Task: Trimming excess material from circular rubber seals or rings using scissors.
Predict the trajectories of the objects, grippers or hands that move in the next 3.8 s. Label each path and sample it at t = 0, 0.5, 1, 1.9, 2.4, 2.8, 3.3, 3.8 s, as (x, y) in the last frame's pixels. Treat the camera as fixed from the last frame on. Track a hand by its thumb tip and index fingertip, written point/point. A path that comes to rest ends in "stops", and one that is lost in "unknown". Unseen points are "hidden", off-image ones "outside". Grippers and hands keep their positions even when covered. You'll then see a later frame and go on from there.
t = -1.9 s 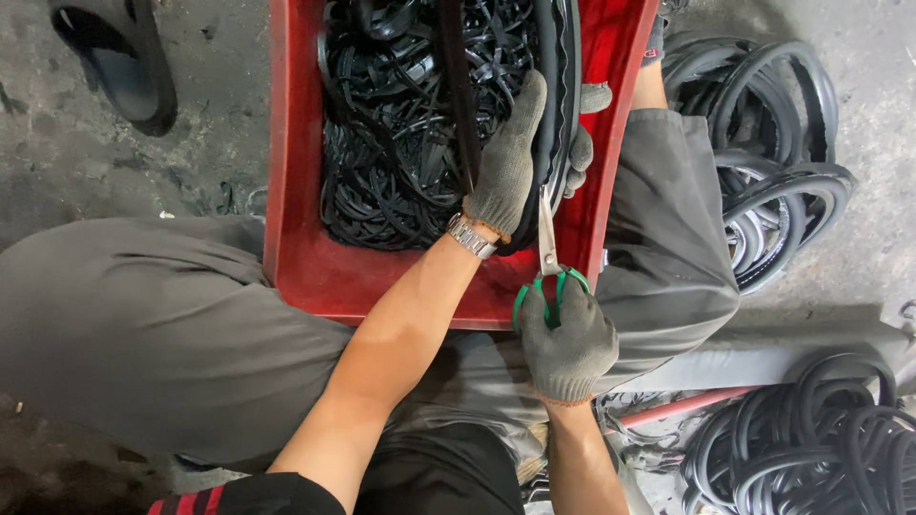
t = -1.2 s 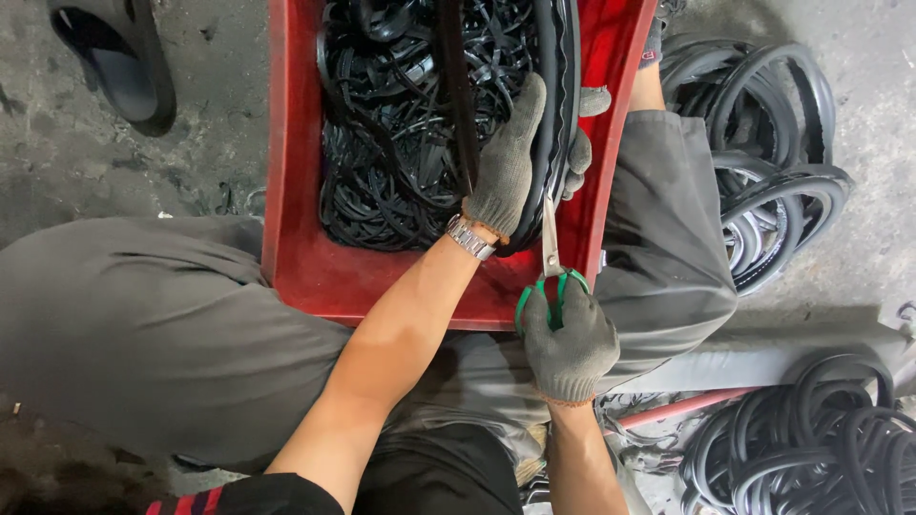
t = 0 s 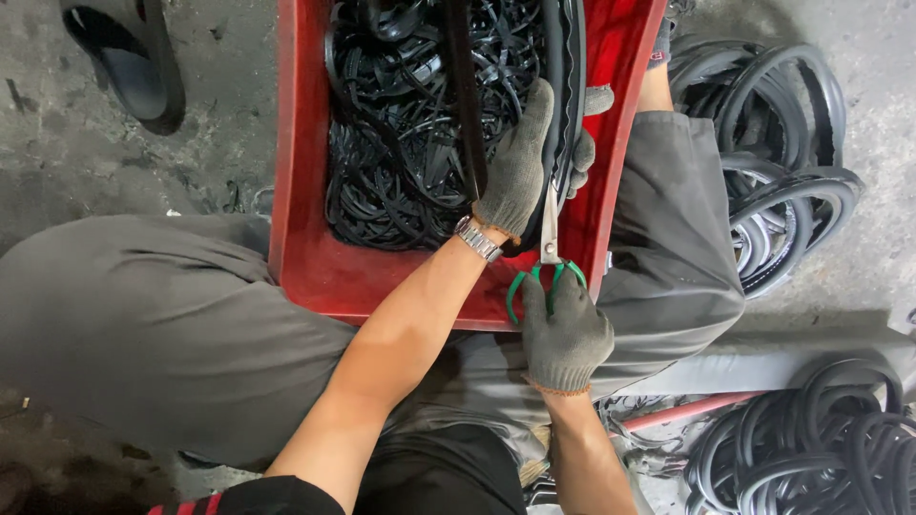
green-handled scissors: (550, 255) (548, 252) (549, 249) (561, 250) (561, 250) (562, 233) (561, 230) (567, 240)
left hand: (541, 87)/(606, 101) (538, 86)/(600, 96) (536, 86)/(599, 96) (535, 90)/(607, 113) (546, 90)/(612, 122) (547, 90)/(600, 132) (543, 91)/(610, 118) (541, 92)/(613, 124)
right hand: (529, 276)/(554, 285) (527, 274)/(552, 282) (529, 271)/(555, 280) (543, 270)/(564, 272) (539, 272)/(568, 270) (535, 254)/(565, 262) (538, 257)/(565, 258) (548, 267)/(574, 267)

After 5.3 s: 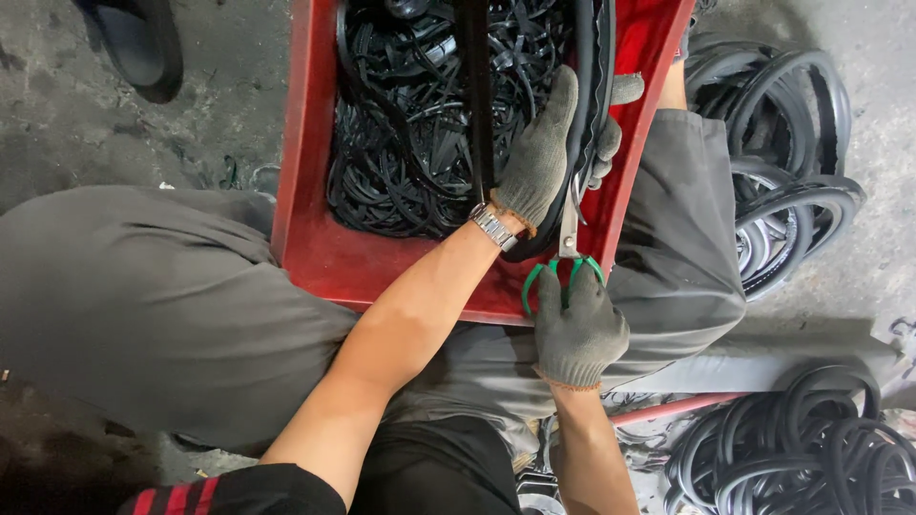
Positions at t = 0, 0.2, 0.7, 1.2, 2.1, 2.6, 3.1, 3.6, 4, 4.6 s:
green-handled scissors: (568, 248) (567, 245) (566, 242) (565, 240) (570, 246) (567, 226) (570, 227) (575, 233) (578, 216) (588, 214)
left hand: (562, 72)/(636, 88) (559, 75)/(632, 89) (561, 73)/(628, 88) (560, 76)/(626, 89) (556, 67)/(629, 100) (556, 80)/(620, 116) (561, 79)/(624, 117) (563, 81)/(622, 124) (568, 89)/(621, 128) (571, 94)/(622, 130)
right hand: (546, 268)/(571, 278) (544, 265)/(569, 275) (544, 263)/(569, 273) (544, 261)/(569, 270) (544, 263)/(577, 264) (542, 246)/(571, 251) (545, 251)/(570, 252) (554, 258)/(581, 250) (551, 238)/(590, 237) (566, 241)/(599, 237)

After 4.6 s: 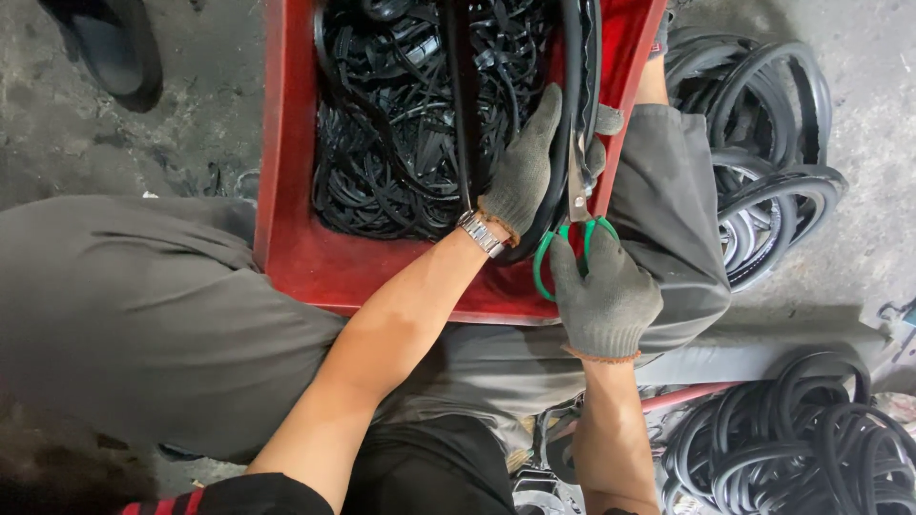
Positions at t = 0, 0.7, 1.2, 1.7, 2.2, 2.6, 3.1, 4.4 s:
green-handled scissors: (578, 210) (581, 223) (582, 249) (560, 234) (552, 219) (556, 220) (547, 239) (542, 217)
black rubber seal ring: (577, 99) (565, 94) (583, 81) (578, 86) (564, 85) (560, 86) (549, 88) (528, 78)
left hand: (555, 91)/(608, 125) (542, 71)/(588, 103) (546, 10)/(621, 26) (557, 35)/(620, 36) (545, 34)/(611, 28) (537, 36)/(606, 27) (523, 24)/(597, 22) outside/(559, 5)
right hand: (557, 238)/(590, 233) (566, 248)/(594, 253) (561, 275)/(585, 272) (532, 257)/(570, 263) (526, 240)/(563, 245) (533, 244)/(566, 253) (525, 259)/(560, 249) (529, 242)/(546, 239)

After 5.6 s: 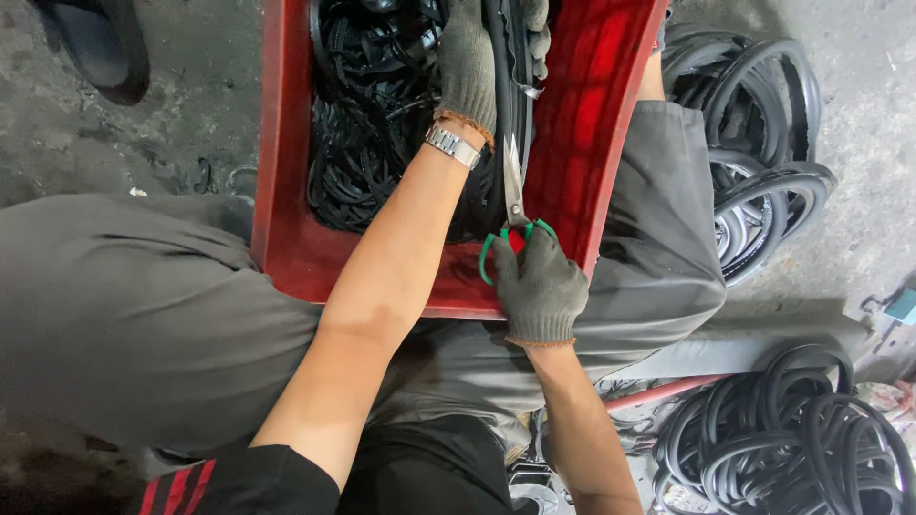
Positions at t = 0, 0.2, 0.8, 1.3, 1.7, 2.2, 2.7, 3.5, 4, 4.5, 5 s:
green-handled scissors: (517, 217) (518, 218) (542, 239) (560, 230) (562, 213) (564, 209) (571, 216) (572, 241) (559, 208) stops
black rubber seal ring: (508, 69) (510, 68) (535, 73) (568, 91) (573, 89) (570, 88) (571, 89) (604, 75) (580, 74) (566, 74) (563, 75)
left hand: outside/(525, 2) outside/(527, 3) outside/(576, 16) (544, 43)/(618, 54) (556, 47)/(623, 63) (547, 40)/(620, 54) (548, 41)/(620, 57) (559, 13)/(632, 67) (555, 17)/(619, 58) (548, 20)/(603, 23) (543, 20)/(601, 22)
right hand: (495, 239)/(527, 233) (498, 241)/(532, 242) (526, 262)/(551, 250) (538, 251)/(570, 244) (537, 236)/(570, 238) (540, 234)/(572, 226) (553, 244)/(581, 243) (541, 265)/(572, 260) (530, 227)/(567, 234) (520, 229)/(563, 229) (527, 229)/(564, 238)

